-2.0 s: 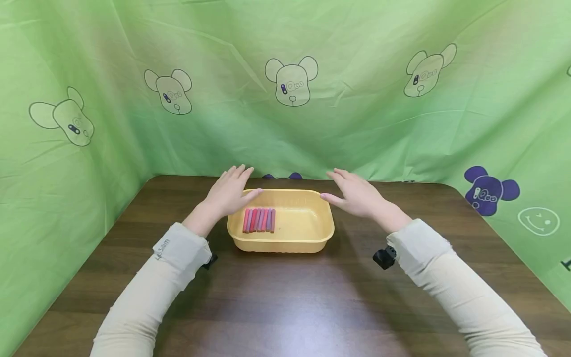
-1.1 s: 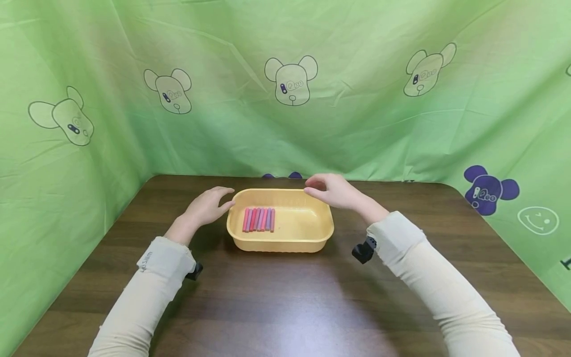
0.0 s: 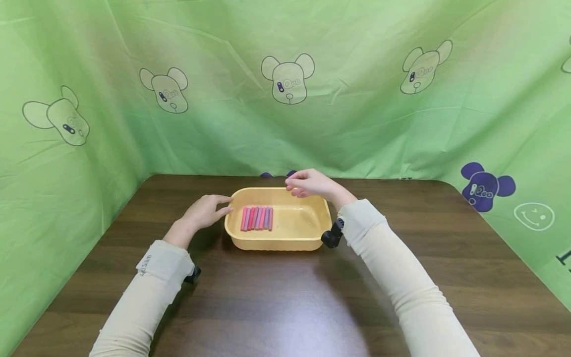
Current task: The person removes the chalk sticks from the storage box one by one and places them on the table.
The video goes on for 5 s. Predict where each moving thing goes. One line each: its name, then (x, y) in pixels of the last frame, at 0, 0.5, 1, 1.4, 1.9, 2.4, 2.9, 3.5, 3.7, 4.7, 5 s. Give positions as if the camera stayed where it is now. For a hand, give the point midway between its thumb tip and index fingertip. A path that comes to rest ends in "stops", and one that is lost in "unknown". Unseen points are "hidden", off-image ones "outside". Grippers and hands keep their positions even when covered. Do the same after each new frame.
right hand: (302, 183) (294, 190) (292, 197) (289, 198) (287, 204) (287, 207) (287, 213) stops

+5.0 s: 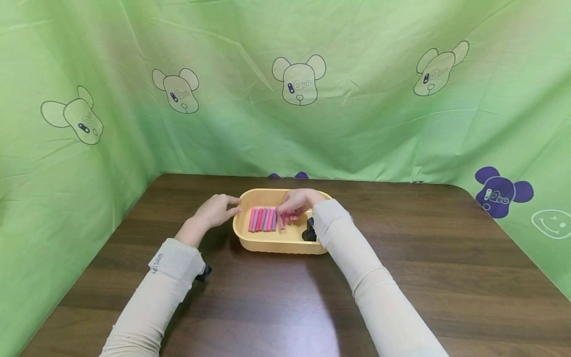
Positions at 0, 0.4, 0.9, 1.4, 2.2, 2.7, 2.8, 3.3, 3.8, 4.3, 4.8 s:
dusty pink chalk stick: (281, 218) (283, 209) (290, 204) (300, 202) (321, 203) (336, 204) (339, 204) (350, 212) (354, 221) (351, 225) (350, 227)
right hand: (295, 218) (297, 206) (304, 201) (316, 199) (340, 202) (357, 202) (359, 203) (369, 211) (373, 219) (369, 224) (369, 227)

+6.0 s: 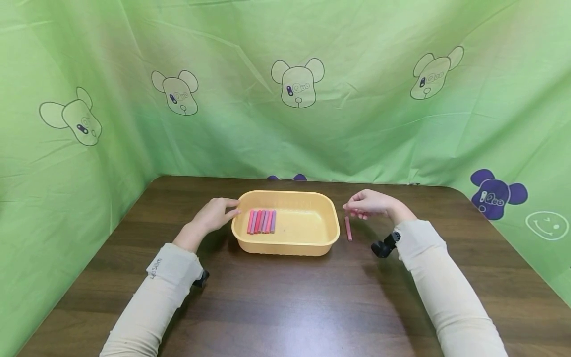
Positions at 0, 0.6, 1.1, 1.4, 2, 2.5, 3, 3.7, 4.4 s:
right hand: (362, 212) (341, 202) (323, 200) (315, 201) (305, 203) (297, 207) (292, 212) (293, 218) (289, 220)

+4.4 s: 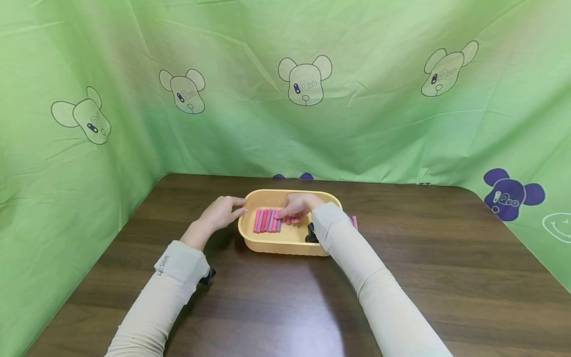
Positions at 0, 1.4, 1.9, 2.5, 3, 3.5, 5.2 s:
purple chalk stick: (279, 221) (286, 213) (289, 208) (298, 205) (306, 205) (316, 205) (362, 217)
right hand: (296, 220) (301, 213) (306, 209) (314, 206) (322, 205) (333, 206) (380, 218)

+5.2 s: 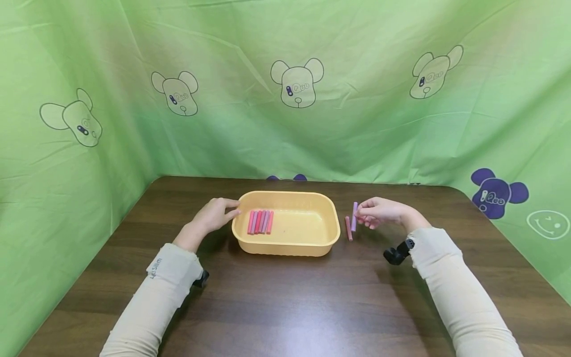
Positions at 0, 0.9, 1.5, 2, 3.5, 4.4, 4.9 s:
right hand: (372, 218) (371, 228) (371, 226) (358, 208) (308, 204) (296, 211) (292, 218)

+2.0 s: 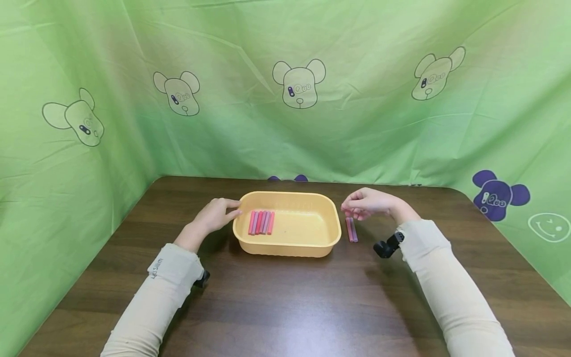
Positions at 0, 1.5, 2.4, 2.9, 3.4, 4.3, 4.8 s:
right hand: (359, 209) (309, 204) (296, 212) (293, 219) stops

